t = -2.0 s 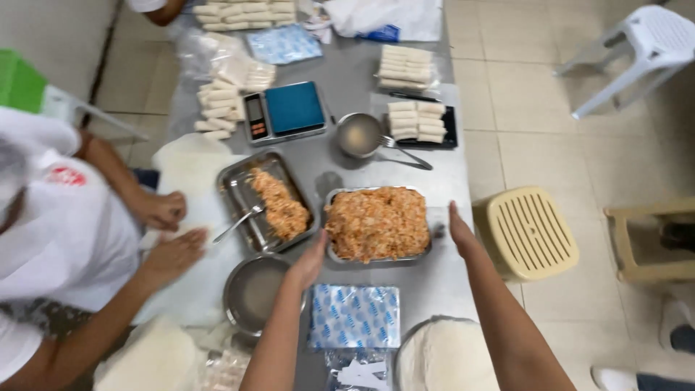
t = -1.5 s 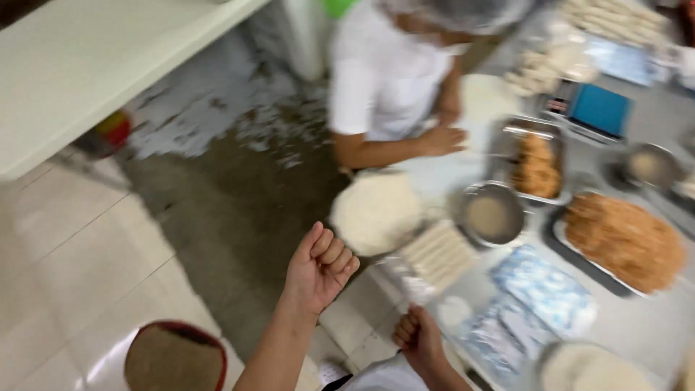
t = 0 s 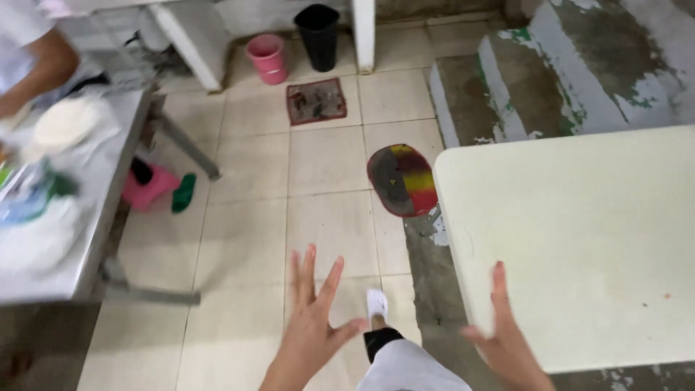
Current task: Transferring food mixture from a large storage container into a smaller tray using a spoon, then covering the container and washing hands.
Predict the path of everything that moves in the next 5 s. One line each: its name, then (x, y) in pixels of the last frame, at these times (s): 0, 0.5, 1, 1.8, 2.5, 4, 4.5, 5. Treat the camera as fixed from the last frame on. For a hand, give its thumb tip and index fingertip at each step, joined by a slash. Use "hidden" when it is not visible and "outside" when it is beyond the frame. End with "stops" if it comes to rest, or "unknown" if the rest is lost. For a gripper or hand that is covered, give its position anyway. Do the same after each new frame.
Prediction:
left hand: (358, 313)/(343, 266) outside outside outside outside outside outside outside
right hand: (479, 330)/(489, 271) outside outside outside outside outside outside outside

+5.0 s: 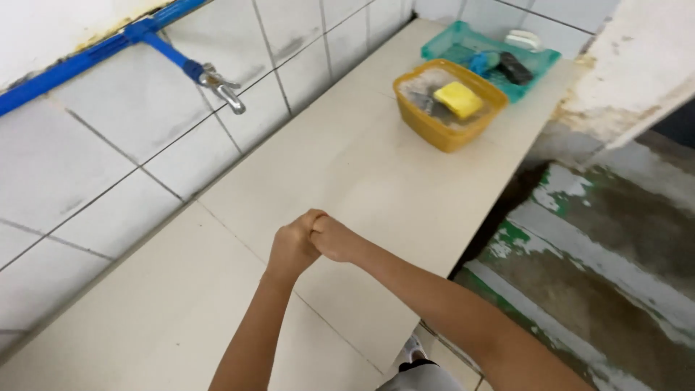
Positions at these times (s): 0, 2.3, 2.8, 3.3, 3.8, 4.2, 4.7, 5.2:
left hand: (321, 232)/(322, 217) outside unknown

